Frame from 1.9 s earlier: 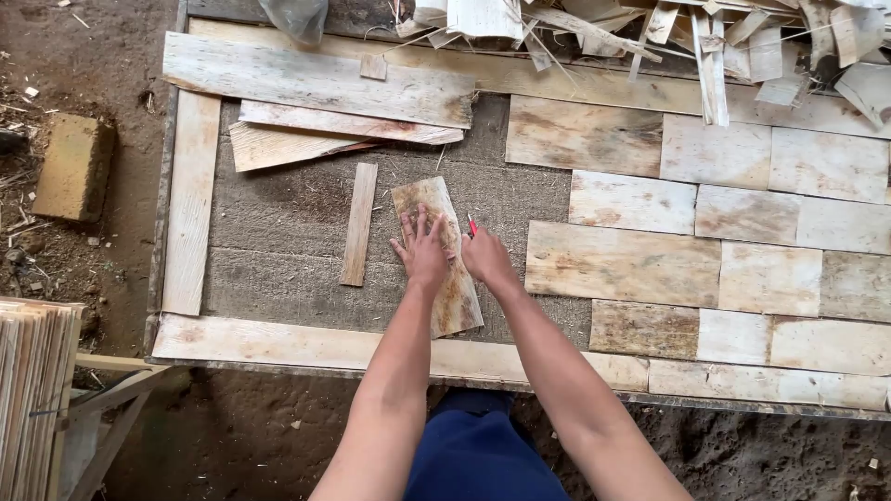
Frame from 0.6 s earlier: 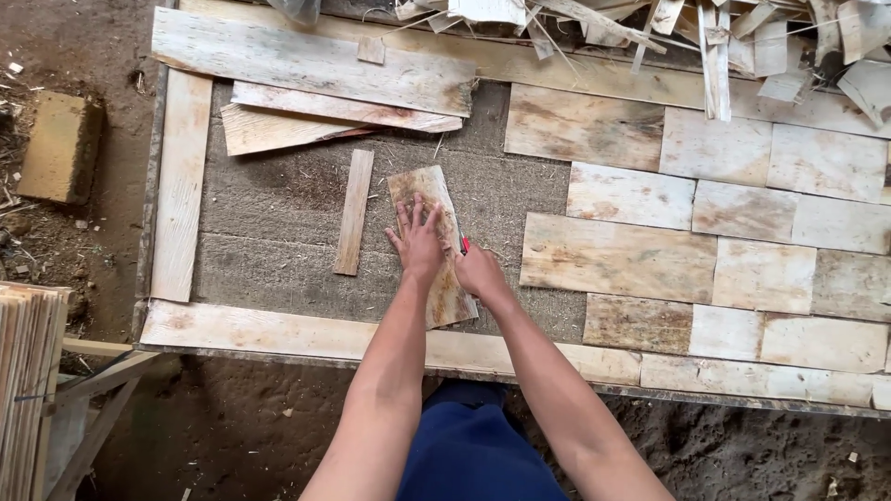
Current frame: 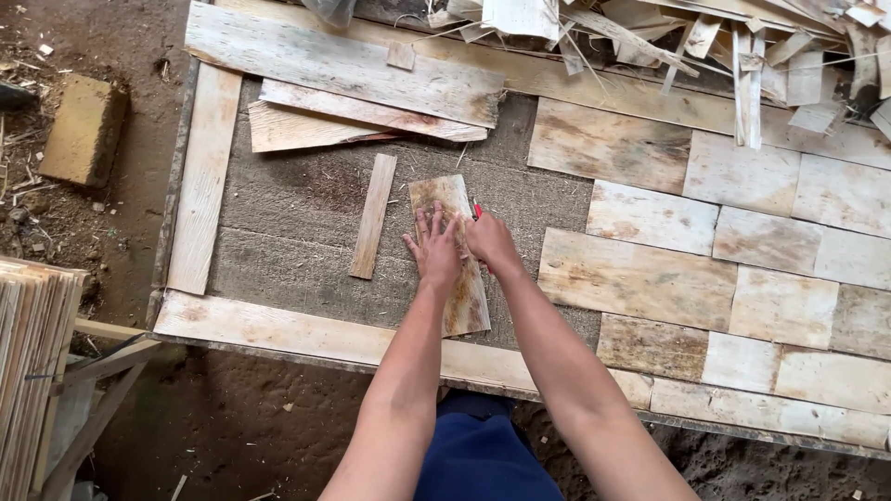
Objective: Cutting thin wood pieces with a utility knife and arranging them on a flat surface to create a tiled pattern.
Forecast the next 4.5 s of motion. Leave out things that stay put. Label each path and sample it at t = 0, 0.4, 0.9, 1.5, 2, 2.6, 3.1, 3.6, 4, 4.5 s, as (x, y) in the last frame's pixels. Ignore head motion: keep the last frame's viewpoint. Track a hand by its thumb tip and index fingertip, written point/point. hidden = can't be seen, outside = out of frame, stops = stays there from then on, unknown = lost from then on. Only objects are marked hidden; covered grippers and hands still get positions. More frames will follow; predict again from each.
red utility knife: (480, 218) (477, 227) (480, 250) (484, 234) (477, 230) (483, 262) (480, 229) (478, 235) (481, 254) (490, 255)
right hand: (462, 231)/(472, 237) (457, 238)/(467, 245) (461, 261)/(473, 266) (468, 245)/(476, 255) (459, 244)/(470, 250) (469, 271)/(480, 278) (461, 242)/(473, 248) (459, 246)/(470, 251) (465, 264)/(475, 270) (470, 263)/(479, 273)

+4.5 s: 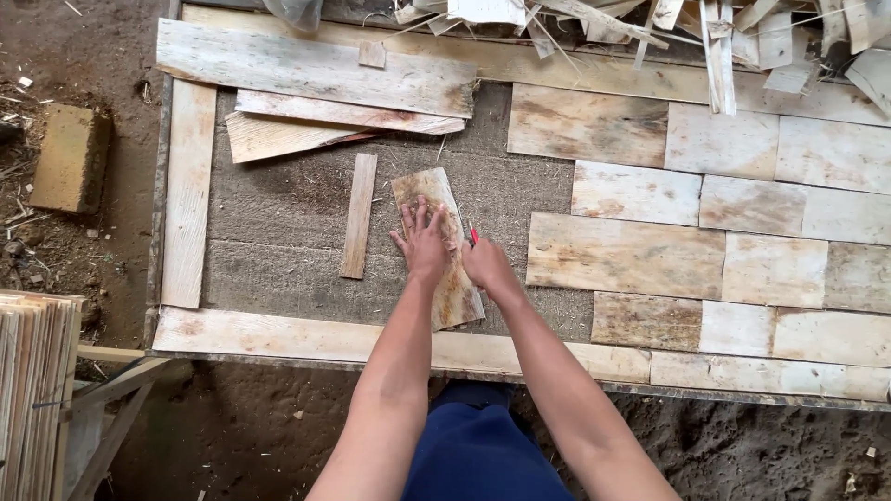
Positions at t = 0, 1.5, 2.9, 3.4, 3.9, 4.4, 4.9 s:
red utility knife: (476, 242) (469, 218) (490, 264) (470, 207) (455, 187) (463, 217) (471, 247)
right hand: (456, 251)/(467, 261) (452, 230)/(462, 241) (472, 266)/(479, 276) (450, 214)/(462, 226) (439, 196)/(450, 209) (443, 232)/(454, 239) (452, 257)/(466, 264)

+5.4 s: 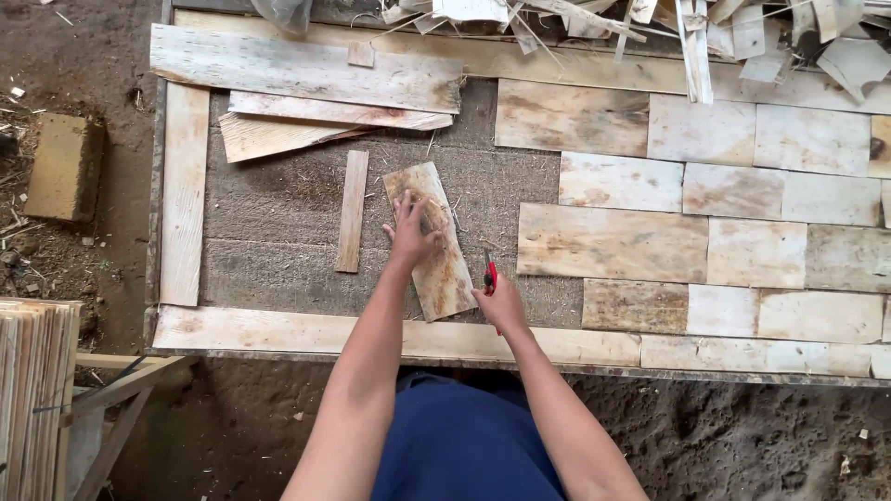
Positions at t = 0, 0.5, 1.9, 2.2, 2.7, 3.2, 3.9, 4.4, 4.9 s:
stained rectangular wood veneer piece with a dark knot: (430, 241) (428, 241) (419, 225) stops
red utility knife: (491, 280) (486, 290) (464, 240) (468, 230) (447, 176) (444, 171) (445, 206) (446, 226) (451, 198)
left hand: (441, 234)/(429, 200) (416, 251)/(398, 236) (426, 227)/(413, 204) (423, 232)/(425, 196) (432, 239)/(433, 197) (433, 239)/(433, 196) (415, 225)/(432, 197) (427, 236)/(433, 196) (431, 240)/(429, 199)
right hand: (475, 291)/(485, 293) (468, 299)/(478, 291) (443, 252)/(455, 245) (453, 223)/(458, 235) (430, 180)/(447, 186) (425, 180)/(440, 188) (428, 212)/(440, 218) (426, 236)/(445, 239) (430, 200)/(445, 209)

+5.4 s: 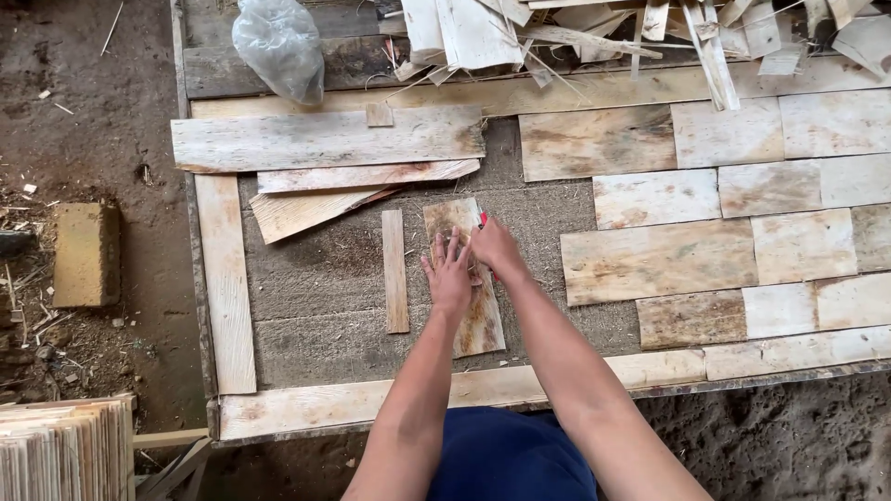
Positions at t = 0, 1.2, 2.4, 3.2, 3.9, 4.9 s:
stained rectangular wood veneer piece with a dark knot: (464, 277) (464, 277) (466, 287) (492, 285) (507, 293) (460, 279)
red utility knife: (486, 225) (493, 275) (508, 326) (565, 267) (575, 260) (542, 255)
left hand: (478, 285)/(471, 245) (469, 283)/(470, 245) (449, 263)/(444, 264) (469, 257)/(466, 254) (481, 269)/(480, 265) (433, 257)/(429, 258)
right hand: (471, 234)/(483, 237) (482, 288)/(491, 288) (488, 334)/(499, 328) (534, 256)/(539, 253) (553, 250)/(552, 249) (515, 259)/(519, 249)

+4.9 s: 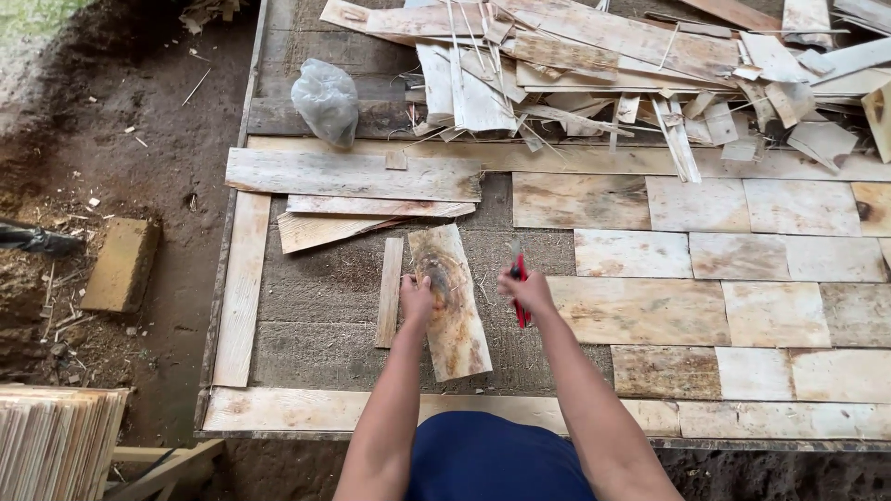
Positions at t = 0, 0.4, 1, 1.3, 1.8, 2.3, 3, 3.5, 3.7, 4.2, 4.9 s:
red utility knife: (521, 281) (499, 311) (483, 272) (471, 265) (470, 270) (476, 285) (471, 265) (470, 270) (472, 277) (478, 287) (476, 271)
left hand: (427, 279)/(424, 280) (443, 287)/(432, 287) (462, 295)/(457, 266) stops
right hand: (496, 281)/(502, 275) (482, 311)/(484, 308) (468, 275)/(475, 284) (458, 272)/(472, 277) (453, 280)/(466, 287) (461, 298)/(472, 303) (456, 274)/(468, 282) (456, 283)/(467, 288) (457, 290)/(469, 294) (462, 301)/(474, 305) (461, 282)/(471, 289)

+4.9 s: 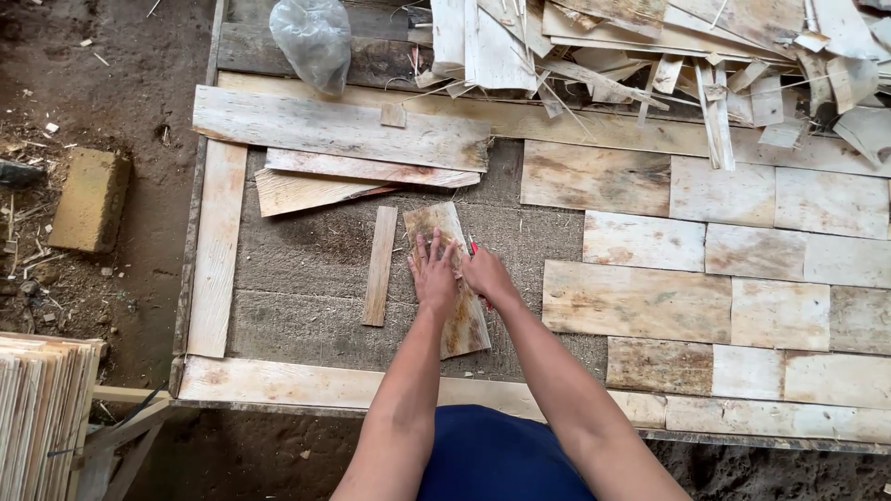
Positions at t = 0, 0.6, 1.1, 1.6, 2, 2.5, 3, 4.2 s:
red utility knife: (476, 255) (468, 253) (475, 270) (477, 257) (470, 253) (478, 277) (480, 263) (469, 250)
right hand: (459, 267)/(469, 273) (451, 267)/(464, 271) (460, 287)/(470, 291) (460, 268)/(471, 273) (453, 265)/(463, 271) (462, 289)/(471, 293) (466, 268)/(476, 271) (451, 261)/(464, 265)

